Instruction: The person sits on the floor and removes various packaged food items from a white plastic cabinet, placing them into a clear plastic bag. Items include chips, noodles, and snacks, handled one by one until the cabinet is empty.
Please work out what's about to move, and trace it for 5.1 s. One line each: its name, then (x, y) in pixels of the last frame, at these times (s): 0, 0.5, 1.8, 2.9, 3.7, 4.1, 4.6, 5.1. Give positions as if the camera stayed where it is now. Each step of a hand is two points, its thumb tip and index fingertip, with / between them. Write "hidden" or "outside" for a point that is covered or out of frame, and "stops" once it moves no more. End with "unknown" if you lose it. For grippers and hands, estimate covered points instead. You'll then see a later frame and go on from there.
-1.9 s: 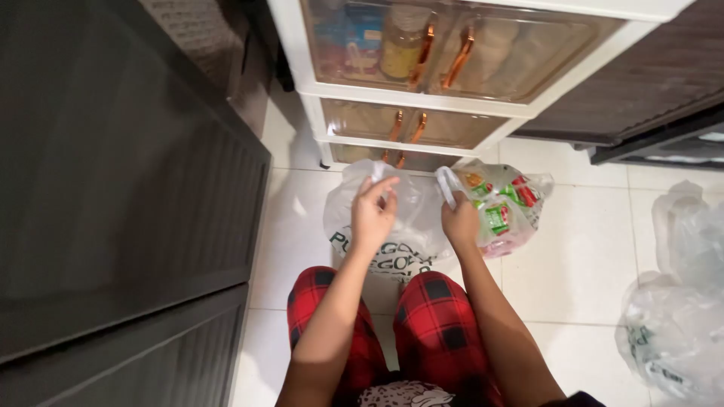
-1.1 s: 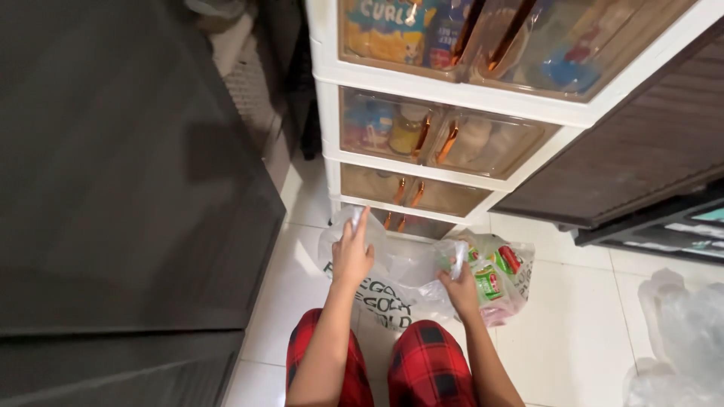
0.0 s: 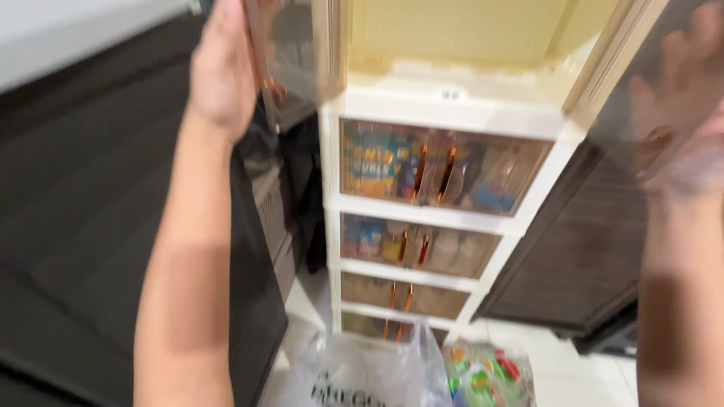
tinted cabinet door with copper handle: (292, 57) (305, 21) (408, 81) (408, 81) (408, 81) (408, 81) (408, 81) hidden
tinted cabinet door with copper handle: (650, 85) (602, 12) (548, 37) (548, 37) (548, 37) (548, 37) (548, 37) hidden
tinted cabinet door with copper handle: (387, 161) (387, 161) (387, 161) (383, 170) (317, 170) (312, 172) (325, 175) (325, 175)
tinted cabinet door with copper handle: (489, 172) (489, 172) (489, 172) (495, 180) (570, 204) (570, 205) (592, 232) (592, 232)
left hand: (230, 14)/outside (282, 2)/outside (424, 118)/(396, 103) (400, 194)/(392, 199) (286, 189)/(291, 185) (282, 193)/(287, 190) (321, 270)/(320, 269) (386, 274)/(386, 269)
right hand: outside/(702, 26) (627, 37)/outside (447, 125)/(473, 117) (461, 194)/(468, 192) (606, 221)/(588, 223) (604, 225)/(591, 222) (527, 224)/(532, 224) (411, 158)/(430, 139)

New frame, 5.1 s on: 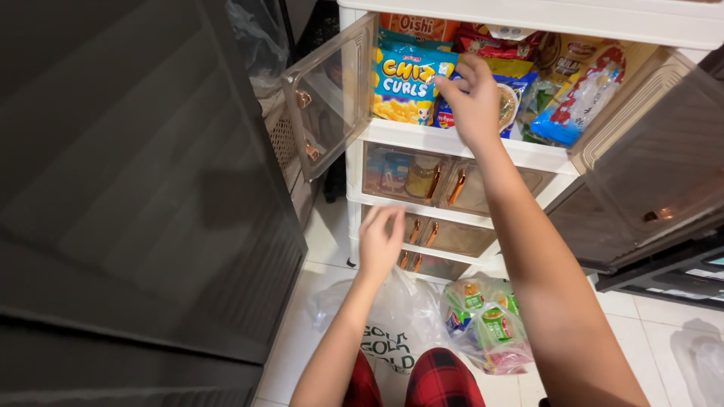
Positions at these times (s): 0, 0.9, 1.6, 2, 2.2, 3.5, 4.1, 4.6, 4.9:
clear Puregold plastic bag: (394, 322) (394, 322) (394, 322) (394, 322) (394, 322) (361, 281) (389, 293) stops
blue Chiz Curls snack bag: (411, 86) (472, 109) (447, 247) (419, 279) (401, 278) (391, 299) (405, 305) stops
left hand: (400, 215)/(400, 210) (455, 131)/(436, 63) (433, 261)/(416, 228) (359, 317)/(351, 282) (331, 318)/(328, 285) (349, 281)/(350, 256) (359, 293)/(348, 285) (356, 302)/(325, 271) (351, 287)/(323, 256)
right hand: (438, 80)/(464, 54) (473, 125)/(496, 106) (443, 255)/(454, 238) (420, 288)/(426, 275) (407, 290)/(411, 275) (397, 308)/(401, 298) (413, 316)/(421, 309) (415, 325)/(408, 317) (445, 251)/(436, 243)

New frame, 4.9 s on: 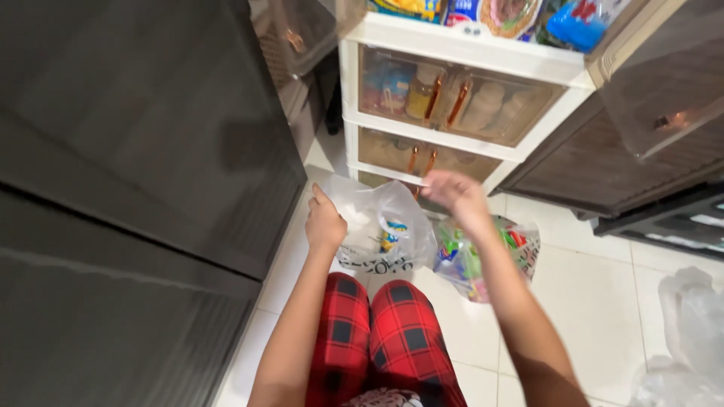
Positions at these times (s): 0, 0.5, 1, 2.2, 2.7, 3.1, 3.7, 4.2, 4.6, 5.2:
clear Puregold plastic bag: (376, 226) (379, 238) (379, 238) (379, 238) (379, 238) (379, 238) (379, 238) (344, 224) (330, 219) (323, 214)
blue Chiz Curls snack bag: hidden outside outside (450, 27) (413, 160) (394, 211) (371, 236) (331, 236) (338, 231) (365, 242)
left hand: (338, 218)/(311, 187) (382, 112)/(377, 86) (417, 9)/outside (410, 58)/(403, 2) (379, 164)/(369, 132) (368, 215)/(360, 190) (354, 238)/(349, 217) (323, 248)/(314, 246) (308, 240)/(296, 242) (308, 257)/(272, 225)
right hand: (437, 186)/(429, 178) (494, 36)/(489, 19) (450, 7)/outside (443, 59)/(466, 27) (430, 189)/(442, 130) (410, 225)/(415, 202) (388, 244)/(391, 228) (341, 233)/(350, 227) (343, 232)/(355, 222) (373, 237)/(381, 235)

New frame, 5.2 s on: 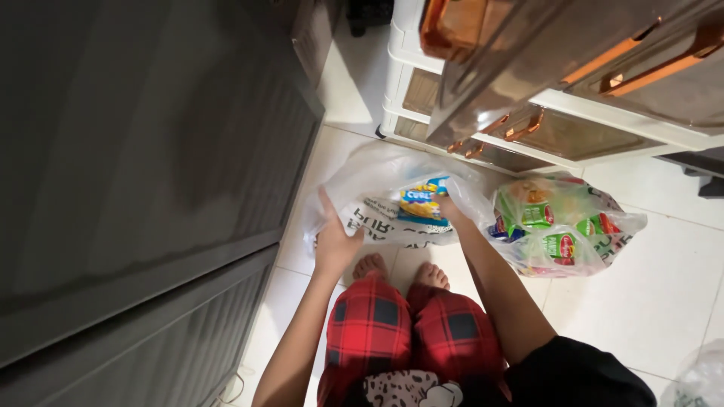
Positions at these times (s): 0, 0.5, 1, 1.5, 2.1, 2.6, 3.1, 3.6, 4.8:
clear Puregold plastic bag: (396, 201) (409, 208) (468, 242) stops
blue Chiz Curls snack bag: (422, 200) (417, 199) (465, 252) stops
orange Oishi snack bag: hidden hidden hidden hidden outside outside outside hidden (508, 297)
left hand: (361, 230)/(315, 189) (371, 226)/(339, 190) (418, 199)/(396, 159) (593, 120)/(615, 59) outside outside outside outside (456, 259)/(445, 212)
right hand: (426, 188)/(436, 185) (427, 195)/(431, 192) (551, 141)/(540, 127) outside outside outside outside outside (471, 227)/(485, 204)

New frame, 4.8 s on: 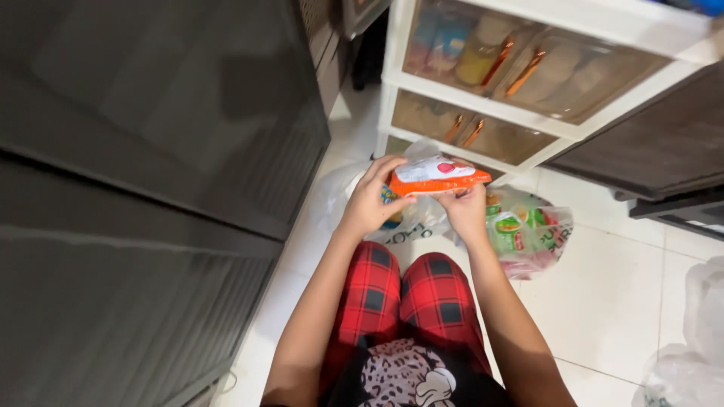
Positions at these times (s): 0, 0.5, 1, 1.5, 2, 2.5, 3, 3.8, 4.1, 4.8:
clear Puregold plastic bag: (390, 203) (390, 203) (390, 203) (373, 190) (414, 200) stops
orange Oishi snack bag: (437, 176) (370, 191) (356, 176) (359, 186) (382, 201) stops
left hand: (414, 201)/(404, 159) (357, 200)/(349, 179) (344, 173)/(323, 144) (339, 180)/(318, 152) (375, 177)/(372, 162) (446, 125)/(451, 102) outside outside outside outside
right hand: (430, 189)/(441, 169) (378, 204)/(381, 179) (368, 192)/(382, 169) (362, 175)/(367, 169) (395, 208)/(386, 197) (473, 142)/(468, 127) outside outside outside outside

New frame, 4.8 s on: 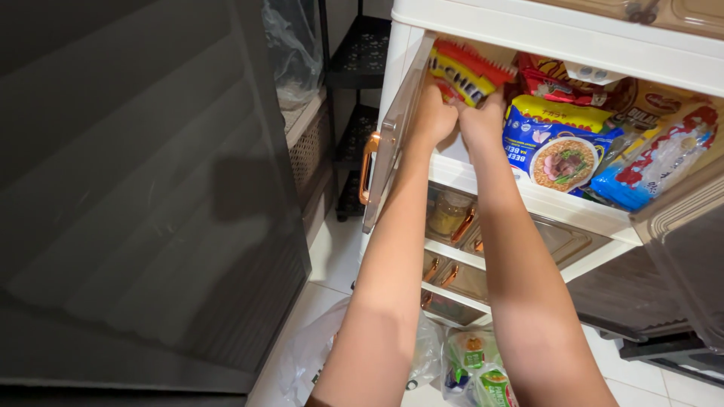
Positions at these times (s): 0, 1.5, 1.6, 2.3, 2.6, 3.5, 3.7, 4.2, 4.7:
red and yellow Ri-Chee snack bag: (464, 77) (533, 158) (504, 159) (481, 159) (537, 179) (456, 351) (430, 355) (370, 354) (364, 350)
left hand: (452, 101)/(442, 79) (484, 213)/(487, 160) (482, 217)/(481, 164) (449, 224)/(448, 175) (467, 241)/(448, 187) (433, 361)/(410, 295) (416, 357)/(393, 305) (365, 368)/(361, 343) (360, 347)/(358, 337)
right hand: (451, 102)/(487, 72) (553, 171)/(570, 158) (541, 168)/(560, 151) (503, 180)/(488, 157) (532, 202)/(536, 174) (469, 343)/(485, 341) (447, 356)/(476, 342) (390, 357)/(396, 327) (373, 346)/(379, 332)

